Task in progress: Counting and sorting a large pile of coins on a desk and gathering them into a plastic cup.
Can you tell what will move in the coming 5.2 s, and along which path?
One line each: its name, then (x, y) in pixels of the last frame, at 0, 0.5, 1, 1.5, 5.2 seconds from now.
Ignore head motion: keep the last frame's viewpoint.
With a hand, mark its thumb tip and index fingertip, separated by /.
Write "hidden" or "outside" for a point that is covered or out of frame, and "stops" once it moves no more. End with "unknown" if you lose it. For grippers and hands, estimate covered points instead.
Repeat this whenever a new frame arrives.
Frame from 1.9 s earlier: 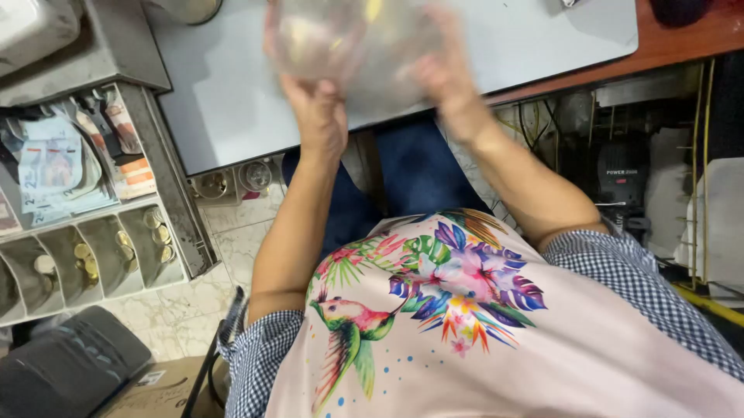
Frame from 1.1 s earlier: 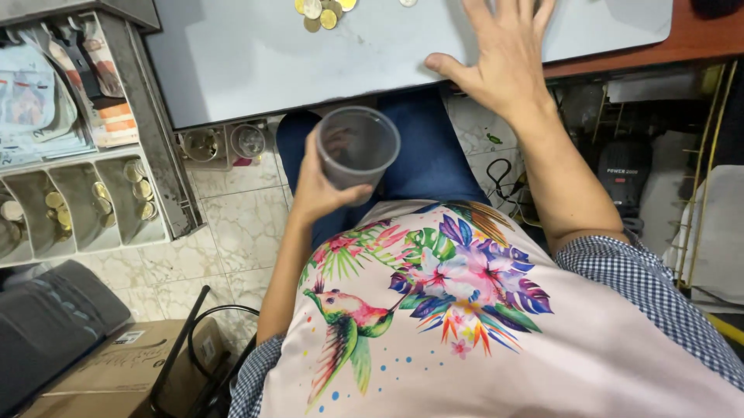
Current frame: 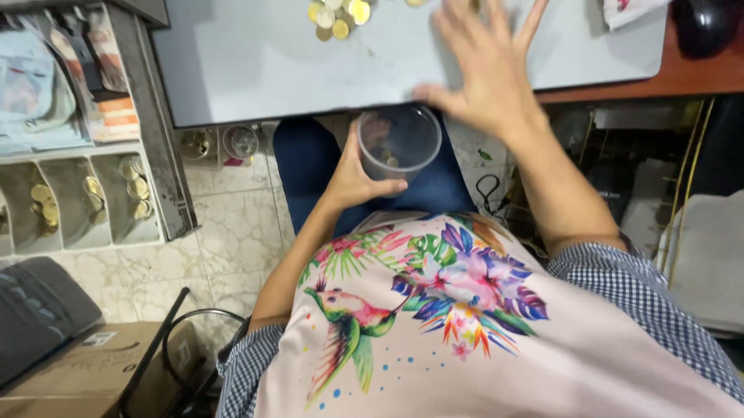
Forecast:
right hand: (410, 92)/(431, 19) (398, 108)/(405, 17) (412, 116)/(419, 56) (433, 36)/outside (484, 51)/outside

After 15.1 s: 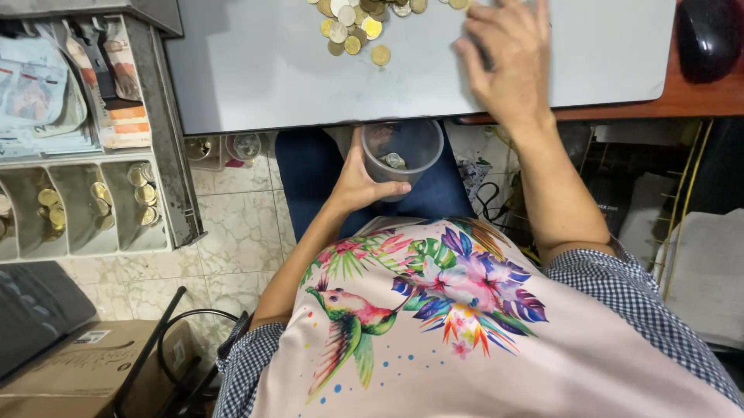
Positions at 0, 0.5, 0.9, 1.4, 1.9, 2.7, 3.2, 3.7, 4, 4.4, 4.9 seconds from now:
silver coin: hidden hidden hidden hidden hidden hidden hidden (421, 41) (411, 90) hidden hidden
right hand: (453, 36)/(461, 28) (408, 124)/(406, 102) (397, 123)/(405, 67) (393, 116)/(405, 64) (412, 87)/(424, 34) (396, 87)/(412, 20) (416, 103)/(431, 33) (395, 116)/(397, 53) (411, 149)/(405, 93) (414, 107)/(427, 43) (409, 83)/(434, 12)

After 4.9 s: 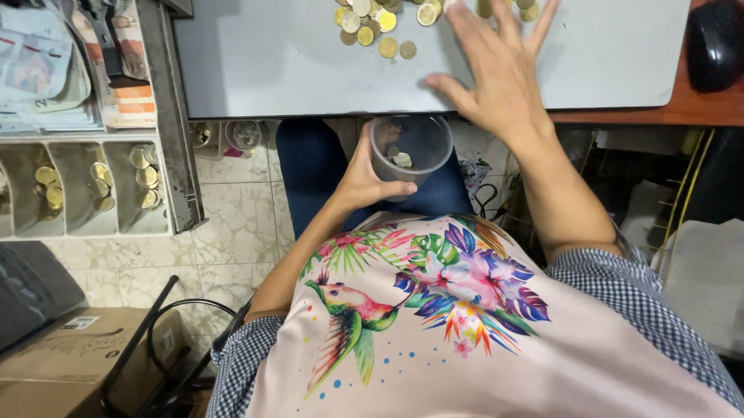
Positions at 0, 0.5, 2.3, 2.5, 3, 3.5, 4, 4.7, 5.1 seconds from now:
clear plastic cup: (410, 146) (411, 147) (411, 148) (410, 148) (408, 148) (407, 143) (391, 138) (369, 141) (374, 142)
pile of gold and silver coins: (369, 19) (369, 19) (369, 19) (369, 19) (369, 19) (369, 19) (369, 19) (369, 19) (387, 32)
left hand: (415, 190)/(387, 120) (415, 191)/(387, 121) (414, 190)/(383, 119) (415, 188)/(384, 118) (414, 188)/(383, 120) (417, 181)/(383, 115) (406, 175)/(367, 109) (386, 178)/(340, 117) (390, 177)/(349, 117)
right hand: (423, 80)/(451, 11) (418, 69)/outside (429, 60)/outside (426, 117)/(434, 77) (427, 115)/(434, 66) (417, 116)/(422, 65) (398, 130)/(401, 88) (367, 121)/(371, 66) (352, 107)/(355, 39)

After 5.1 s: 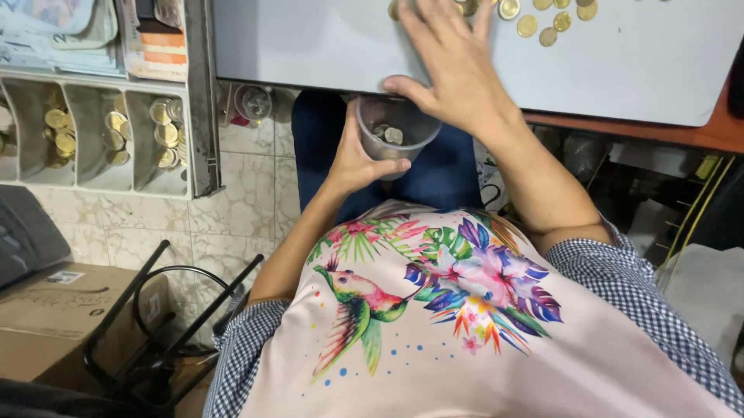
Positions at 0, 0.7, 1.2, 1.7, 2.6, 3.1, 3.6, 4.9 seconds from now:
right hand: (384, 85)/(397, 13) (406, 121)/(408, 77) (406, 121)/(403, 60) (401, 125)/(397, 81) (422, 100)/(430, 48) unknown

